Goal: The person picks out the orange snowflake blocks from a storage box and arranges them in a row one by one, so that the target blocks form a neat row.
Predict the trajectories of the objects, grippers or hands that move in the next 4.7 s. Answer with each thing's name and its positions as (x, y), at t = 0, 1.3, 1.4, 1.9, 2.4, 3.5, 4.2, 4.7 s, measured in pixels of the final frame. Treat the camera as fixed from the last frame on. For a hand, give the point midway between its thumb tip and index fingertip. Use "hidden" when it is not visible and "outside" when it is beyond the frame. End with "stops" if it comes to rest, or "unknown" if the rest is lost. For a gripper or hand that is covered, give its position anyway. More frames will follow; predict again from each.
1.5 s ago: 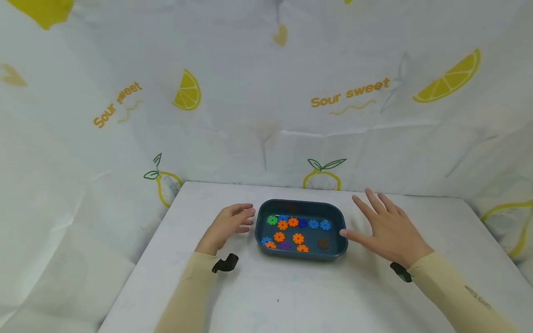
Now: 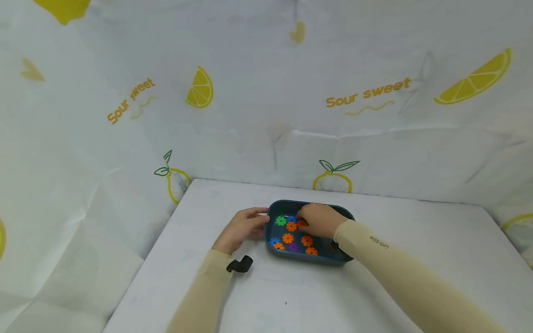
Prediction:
orange snowflake block: (301, 223) (305, 220) (309, 217) (340, 211) (374, 221) (379, 240) stops
right hand: (305, 226) (309, 225) (312, 222) (344, 215) (378, 225) (382, 243) (383, 242) (383, 230)

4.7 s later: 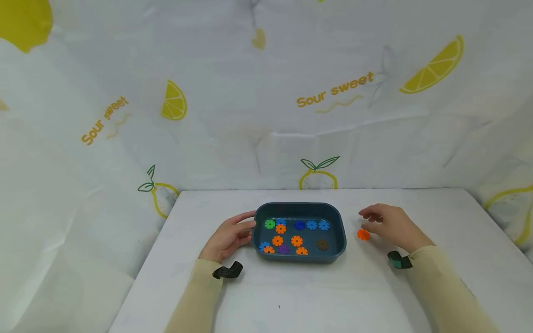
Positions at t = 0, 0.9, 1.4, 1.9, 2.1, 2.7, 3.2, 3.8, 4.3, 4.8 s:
orange snowflake block: (281, 228) (281, 228) (279, 229) (279, 230) (278, 230) (288, 223) (305, 218) (337, 218) (365, 228) (375, 234)
right hand: (367, 223) (287, 221) (281, 234) (281, 234) (280, 234) (290, 228) (308, 222) (342, 223) (369, 231) (381, 237)

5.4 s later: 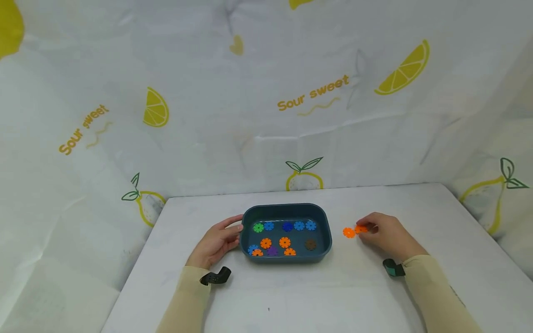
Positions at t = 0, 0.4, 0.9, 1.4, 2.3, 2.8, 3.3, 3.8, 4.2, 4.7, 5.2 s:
orange snowflake block: (257, 253) (257, 253) (257, 253) (257, 253) (257, 253) (257, 253) (257, 253) (257, 250) (257, 249) (257, 240) (283, 222)
right hand: (365, 233) (365, 233) (365, 233) (365, 233) (340, 212) (277, 226) (257, 251) (260, 250) (260, 249) (259, 244) (286, 225)

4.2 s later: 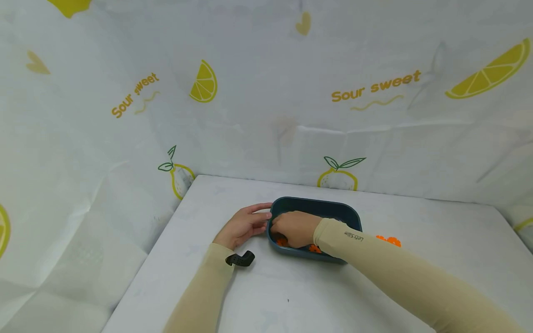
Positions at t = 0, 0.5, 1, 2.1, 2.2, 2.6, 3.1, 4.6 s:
orange snowflake block: (282, 241) (284, 232) (315, 219) (403, 231) (408, 234) (413, 239) stops
right hand: (287, 242) (287, 237) (319, 223) (409, 235) (413, 238) (418, 244) stops

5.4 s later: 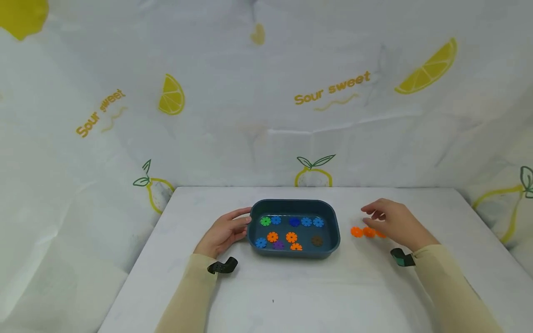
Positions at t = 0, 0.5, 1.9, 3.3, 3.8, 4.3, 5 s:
orange snowflake block: (272, 237) (272, 237) (270, 236) (299, 208) (336, 209) (370, 218) (396, 229)
right hand: (370, 218) (309, 214) (275, 239) (305, 210) (341, 211) (376, 219) (403, 233)

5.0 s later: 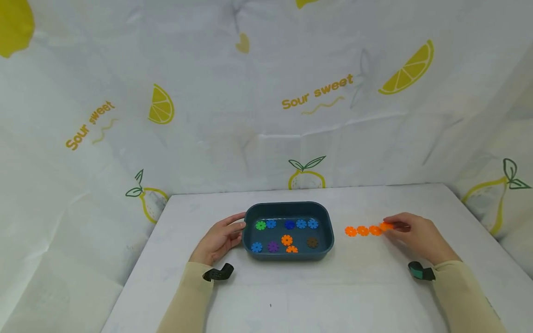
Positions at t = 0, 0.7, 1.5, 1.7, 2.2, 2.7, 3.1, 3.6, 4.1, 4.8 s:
orange snowflake block: (286, 240) (286, 240) (286, 240) (286, 240) (286, 240) (286, 240) (286, 240) (285, 240) (285, 238) (284, 229)
right hand: (393, 229) (394, 232) (394, 231) (389, 226) (332, 207) (291, 224) (287, 236) (288, 242) (288, 243) (287, 234)

